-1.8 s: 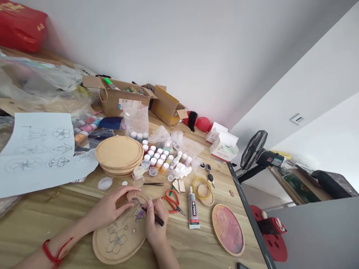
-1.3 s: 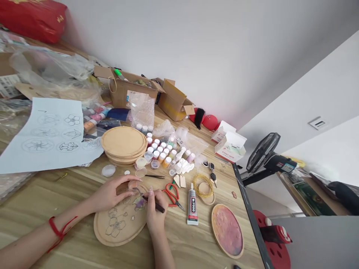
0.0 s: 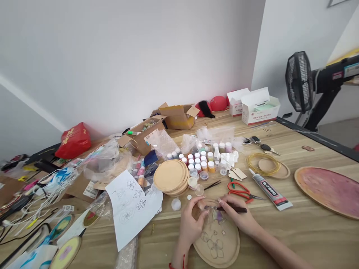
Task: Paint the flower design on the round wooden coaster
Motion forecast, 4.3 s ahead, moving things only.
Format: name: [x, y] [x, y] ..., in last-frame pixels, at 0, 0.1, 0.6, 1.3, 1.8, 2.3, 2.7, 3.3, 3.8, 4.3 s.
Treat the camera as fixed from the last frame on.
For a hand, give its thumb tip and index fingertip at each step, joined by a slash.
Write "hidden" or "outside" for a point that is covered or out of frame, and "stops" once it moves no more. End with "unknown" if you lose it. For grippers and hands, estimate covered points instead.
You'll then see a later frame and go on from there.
dark-handled paint tool: [232, 209] [234, 209] [233, 208] [229, 204] [230, 209] [227, 215] [225, 214] [226, 220] [225, 219] [221, 220]
right hand: [219, 201]/[220, 211] [219, 201]/[220, 211] [219, 200]/[218, 208] [216, 200]/[216, 206] [220, 210]/[218, 208] [218, 213]/[217, 216] [215, 215]/[212, 213] [216, 217]/[212, 215] stops

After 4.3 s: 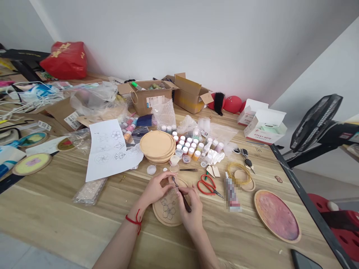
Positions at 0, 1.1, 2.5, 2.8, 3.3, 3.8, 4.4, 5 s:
dark-handled paint tool: [183, 197] [185, 196] [190, 193] [190, 191] [191, 191] [193, 189] [192, 188] [190, 189]
left hand: [173, 185]/[176, 175] [173, 184]/[176, 176] [179, 190]/[173, 164] [179, 188]/[171, 163] [176, 182]/[176, 165] [176, 182]/[178, 167] [177, 182]/[179, 172] [176, 181]/[178, 172]
right hand: [179, 194]/[177, 191] [180, 193]/[179, 190] [187, 190]/[184, 191] [186, 189]/[183, 189] [188, 188]/[184, 189] [189, 187]/[185, 187] [188, 188]/[184, 187] [186, 189]/[183, 189]

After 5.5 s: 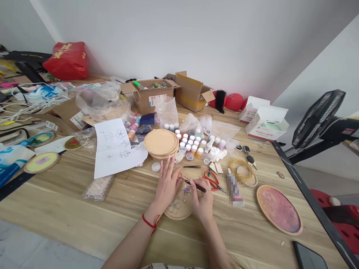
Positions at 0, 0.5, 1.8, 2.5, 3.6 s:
dark-handled paint tool: [196, 185] [194, 186] [194, 188] [193, 193] [187, 194]
right hand: [192, 184]/[188, 184] [191, 184]/[188, 184] [191, 186]/[188, 186] [188, 189]/[186, 187] [184, 191]/[180, 186]

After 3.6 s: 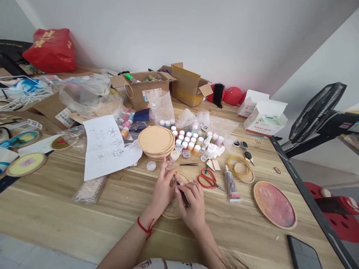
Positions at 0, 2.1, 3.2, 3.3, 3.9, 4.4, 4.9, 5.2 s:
dark-handled paint tool: [183, 195] [179, 201] [184, 197] [185, 195] [185, 194] [186, 192] [185, 192] [187, 191]

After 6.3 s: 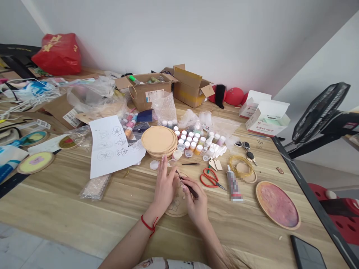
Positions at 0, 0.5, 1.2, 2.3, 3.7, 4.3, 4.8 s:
dark-handled paint tool: [190, 188] [184, 191] [186, 190] [186, 194] [189, 191] [197, 188] [203, 187]
left hand: [174, 176]/[178, 168] [173, 175]/[177, 167] [174, 175]/[177, 167] [174, 176]/[178, 168] [176, 176]/[180, 171] [179, 179]/[184, 170] [182, 179]/[175, 161]
right hand: [185, 187]/[181, 182] [181, 190]/[175, 186] [182, 190]/[179, 182] [182, 193]/[176, 187] [183, 189]/[179, 186] [193, 185]/[189, 183] [204, 182]/[196, 183]

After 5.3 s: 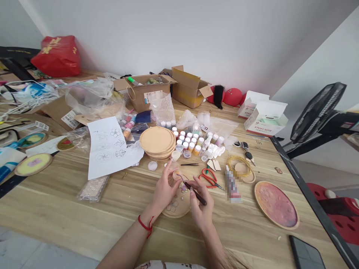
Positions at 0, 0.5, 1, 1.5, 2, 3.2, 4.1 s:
right hand: [192, 191]/[193, 177] [192, 190]/[194, 178] [191, 189]/[193, 181] [189, 191]/[189, 183] [189, 192]/[189, 183] [187, 192]/[183, 188] [186, 195]/[182, 189]

